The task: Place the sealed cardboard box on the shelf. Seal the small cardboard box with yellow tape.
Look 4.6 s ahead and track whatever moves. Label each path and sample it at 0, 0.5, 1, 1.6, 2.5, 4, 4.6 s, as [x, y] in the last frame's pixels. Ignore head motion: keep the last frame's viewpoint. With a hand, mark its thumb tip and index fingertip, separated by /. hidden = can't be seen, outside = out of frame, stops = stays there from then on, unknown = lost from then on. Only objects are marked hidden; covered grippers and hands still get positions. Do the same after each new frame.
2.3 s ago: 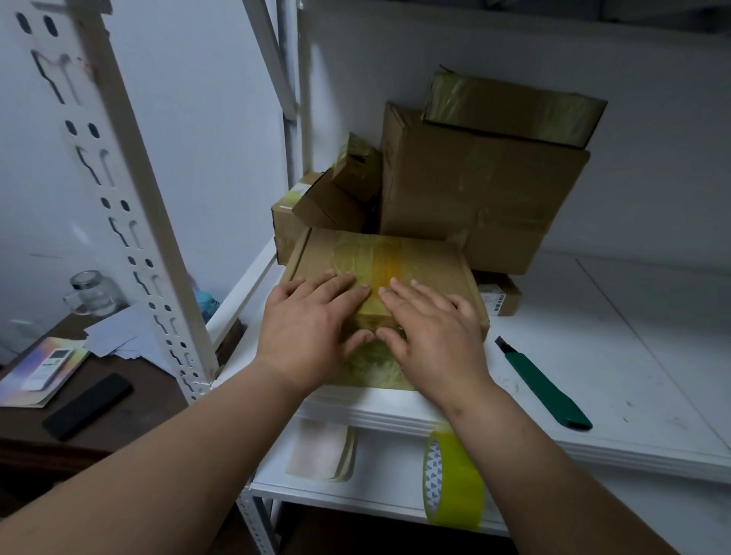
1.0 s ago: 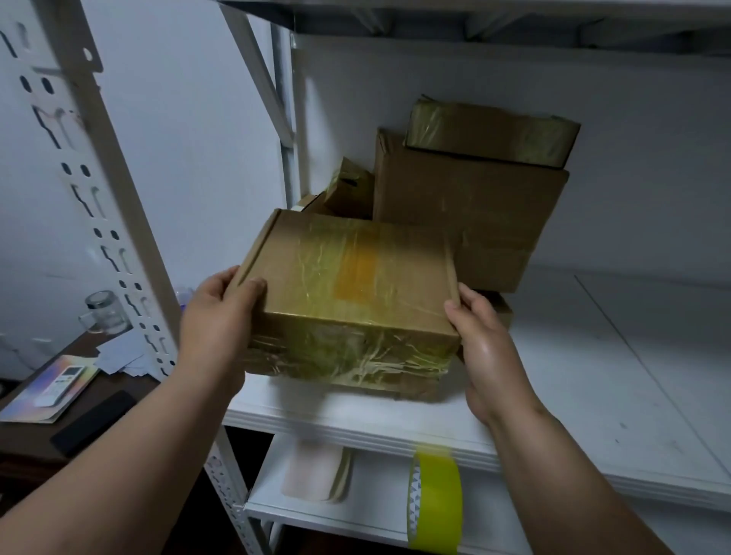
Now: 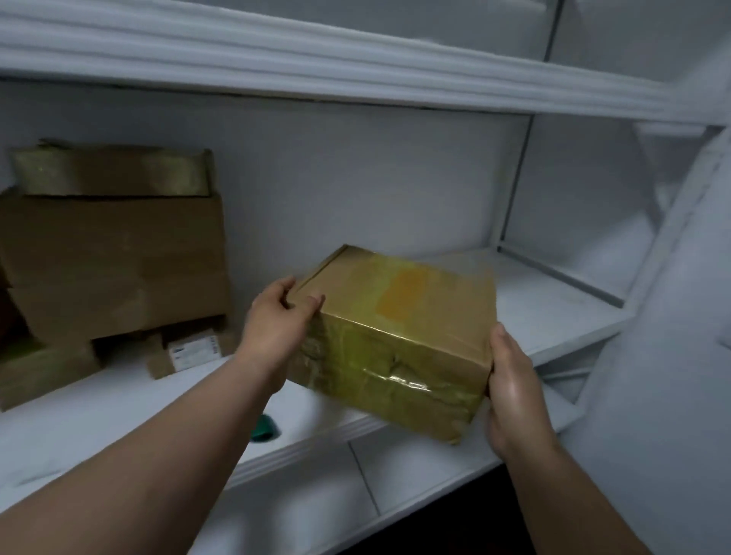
deep cardboard box with yellow tape and orange patch: [394, 338] [439, 329] [471, 299] [491, 272] [476, 243] stops
small flat cardboard box: [114, 170] [114, 170] [114, 170] [114, 170] [114, 170] [114, 170] [97, 166]
left hand: [322, 288]/[296, 273] [417, 278]/[405, 295] [471, 246]/[452, 256] [518, 247]/[493, 232] [422, 260]/[400, 247] outside [29, 162]/[6, 154]
right hand: [494, 319]/[470, 318] [528, 305]/[534, 304] [532, 263]/[528, 271] [548, 238]/[544, 246] [443, 268]/[439, 263] [150, 241]/[160, 229] [158, 170]/[200, 160]

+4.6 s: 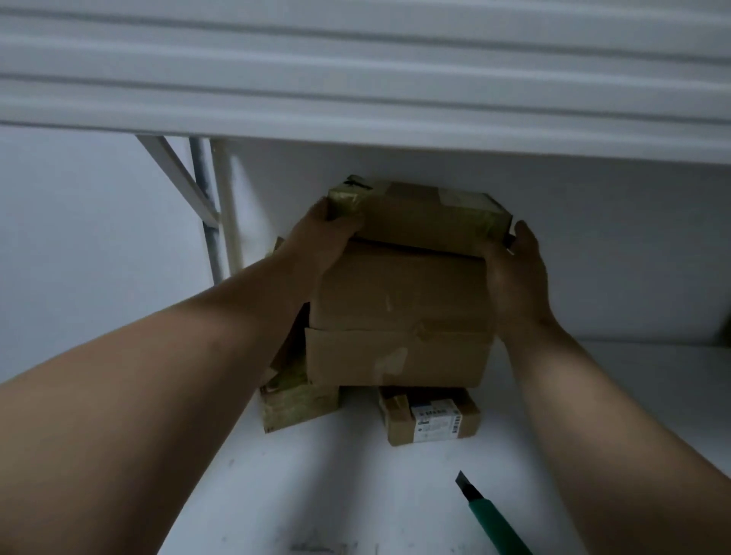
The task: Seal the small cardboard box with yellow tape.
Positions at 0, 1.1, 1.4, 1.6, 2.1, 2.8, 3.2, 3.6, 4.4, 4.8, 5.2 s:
small flat cardboard box: [418, 217] [361, 387] [316, 502] [295, 531] [301, 525] [289, 517] [288, 518] [293, 510] [273, 538] stops
left hand: [365, 211]/[333, 195] [181, 383]/[214, 411] outside outside outside/[212, 521] outside/[213, 493] outside/[213, 491] outside/[219, 484] outside outside outside
right hand: [485, 229]/[515, 215] [489, 362]/[491, 360] [419, 416]/[420, 416] [363, 471]/[380, 453] [336, 512]/[362, 461] outside/[314, 484] outside/[317, 483] outside outside outside outside

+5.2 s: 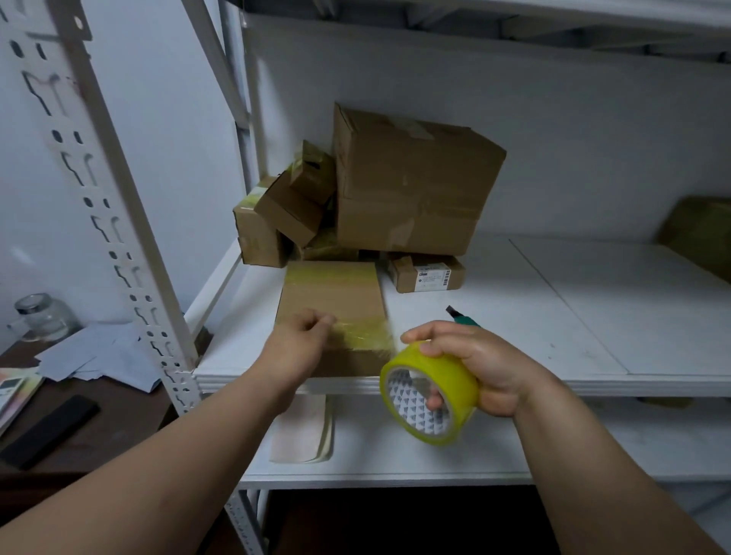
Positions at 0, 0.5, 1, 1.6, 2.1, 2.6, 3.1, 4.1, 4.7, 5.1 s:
roll of yellow tape: [428, 394] [374, 408] [316, 359] [430, 322] [433, 335] [436, 344] [434, 349] [433, 349] stops
left hand: [327, 312]/[337, 319] [328, 356]/[321, 362] [268, 327]/[258, 327] [244, 307]/[232, 306] [263, 329]/[254, 328] [269, 336]/[255, 338] [274, 333]/[266, 347] [289, 337]/[277, 327] [313, 347]/[294, 311] [337, 362]/[325, 312]
right hand: [417, 351]/[404, 345] [349, 373]/[338, 363] [331, 352]/[327, 353] [391, 277]/[412, 294] [394, 300]/[418, 313] [398, 311]/[422, 322] [398, 316]/[419, 326] [397, 317]/[418, 325] [394, 317]/[416, 328] [400, 301]/[406, 300]

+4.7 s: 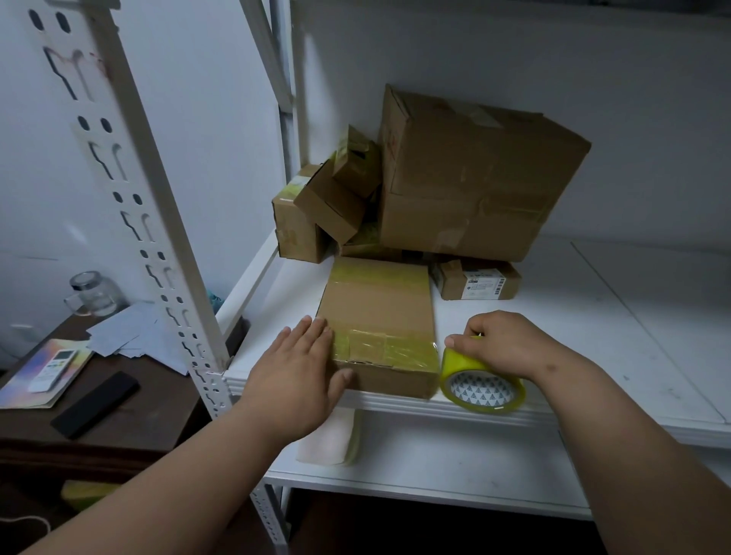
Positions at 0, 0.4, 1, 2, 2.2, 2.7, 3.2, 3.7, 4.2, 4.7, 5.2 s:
small flat cardboard box: [378, 325] [378, 325] [378, 325] [378, 325] [378, 325] [378, 325] [378, 325] [364, 318] [332, 303] [331, 287] [331, 286]
roll of yellow tape: [481, 379] [482, 375] [485, 372] [485, 372] [485, 372] [485, 372] [471, 368] [407, 248] [334, 237] [416, 285] [383, 323]
left hand: [350, 365]/[331, 318] [375, 382]/[364, 322] [373, 374]/[363, 324] [363, 362]/[369, 330] [357, 366]/[359, 351] [367, 367]/[368, 331] [356, 362]/[360, 323] [349, 341]/[346, 320] [362, 321]/[323, 245] [353, 315]/[314, 246] [357, 268]/[317, 255]
right hand: [442, 334]/[466, 349] [450, 317]/[455, 314] [390, 383]/[397, 322] [385, 380]/[392, 319] [395, 377]/[390, 316] [391, 409]/[387, 363] [469, 377]/[471, 320] [399, 242]/[413, 190] [343, 256]/[348, 225] [424, 285]/[433, 268] [395, 329]/[401, 311]

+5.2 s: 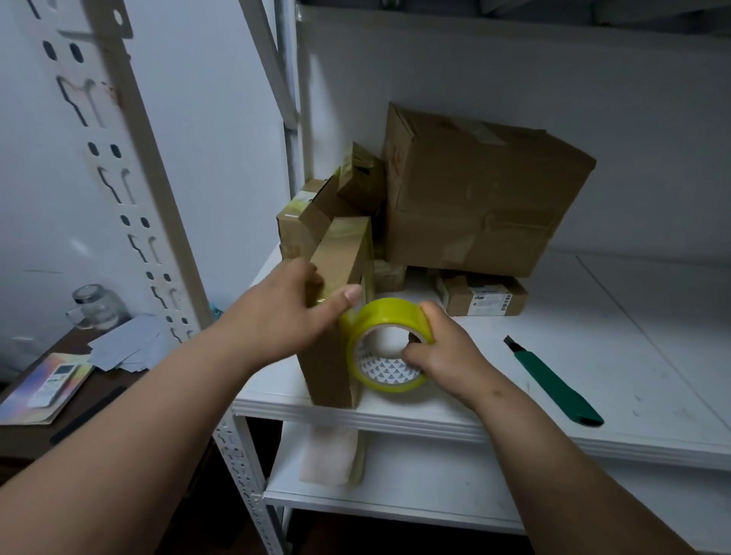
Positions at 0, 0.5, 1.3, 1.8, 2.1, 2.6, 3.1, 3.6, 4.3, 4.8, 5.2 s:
small flat cardboard box: [338, 307] [357, 343] [359, 343] [363, 343] [363, 342] [362, 341] [362, 341] [362, 341] [331, 334] [326, 324] [329, 309]
roll of yellow tape: [391, 344] [341, 342] [421, 352] [467, 375] [483, 386] [483, 382] [484, 378] [475, 384] [332, 273] [330, 265] [426, 320]
left hand: [366, 290]/[323, 275] [296, 356]/[300, 348] [323, 406]/[312, 332] [326, 407]/[316, 333] [332, 411]/[318, 333] [369, 423]/[349, 342] [361, 403]/[358, 346] [358, 395]/[354, 343] [354, 341]/[307, 261] [341, 326]/[328, 282] [329, 330]/[325, 264]
right hand: [402, 349]/[409, 331] [345, 348]/[359, 319] [428, 357]/[430, 334] [465, 364]/[451, 333] [460, 379]/[453, 349] [417, 393]/[411, 311] [398, 410]/[399, 342] [474, 394]/[473, 349] [335, 264]/[343, 237] [347, 226]/[346, 237] [438, 277]/[436, 294]

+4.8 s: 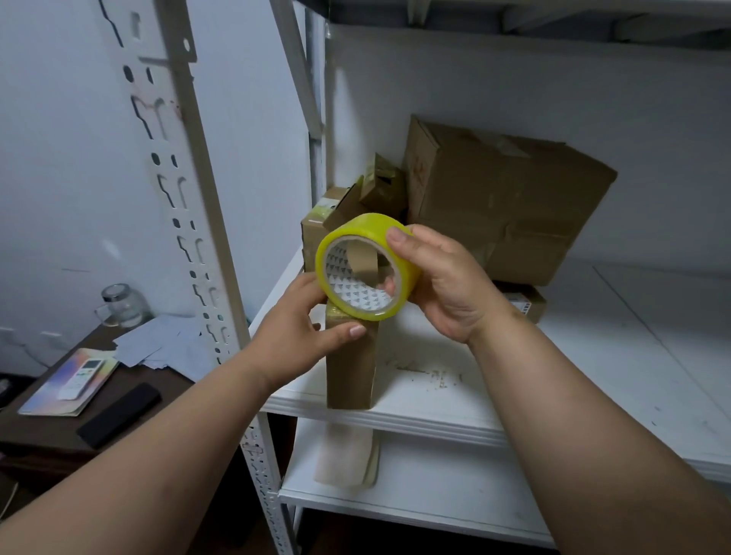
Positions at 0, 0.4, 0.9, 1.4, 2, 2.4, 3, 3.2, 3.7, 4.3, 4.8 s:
small flat cardboard box: [353, 324] [356, 310] [342, 312] [387, 353] [382, 354] [389, 356] [391, 358] [391, 358] [392, 349] stops
roll of yellow tape: [367, 267] [452, 322] [396, 330] [361, 347] [441, 362] [500, 393] [510, 415] [508, 418] [514, 414] stops
left hand: [369, 326]/[356, 284] [356, 329]/[353, 267] [351, 289]/[325, 286] [329, 370]/[349, 346] [346, 410]/[334, 344] [347, 410]/[335, 344] [342, 397]/[336, 346] [345, 399]/[337, 350] [372, 401]/[364, 368] [373, 413]/[368, 368] [382, 405]/[376, 361]
right hand: [380, 232]/[377, 242] [462, 281]/[459, 298] [405, 294]/[391, 291] [375, 346]/[373, 341] [446, 366]/[444, 337] [490, 386]/[475, 345] [485, 407]/[477, 368] [487, 408]/[472, 370] [374, 445]/[376, 359] [409, 423]/[417, 355] [411, 413]/[427, 353]

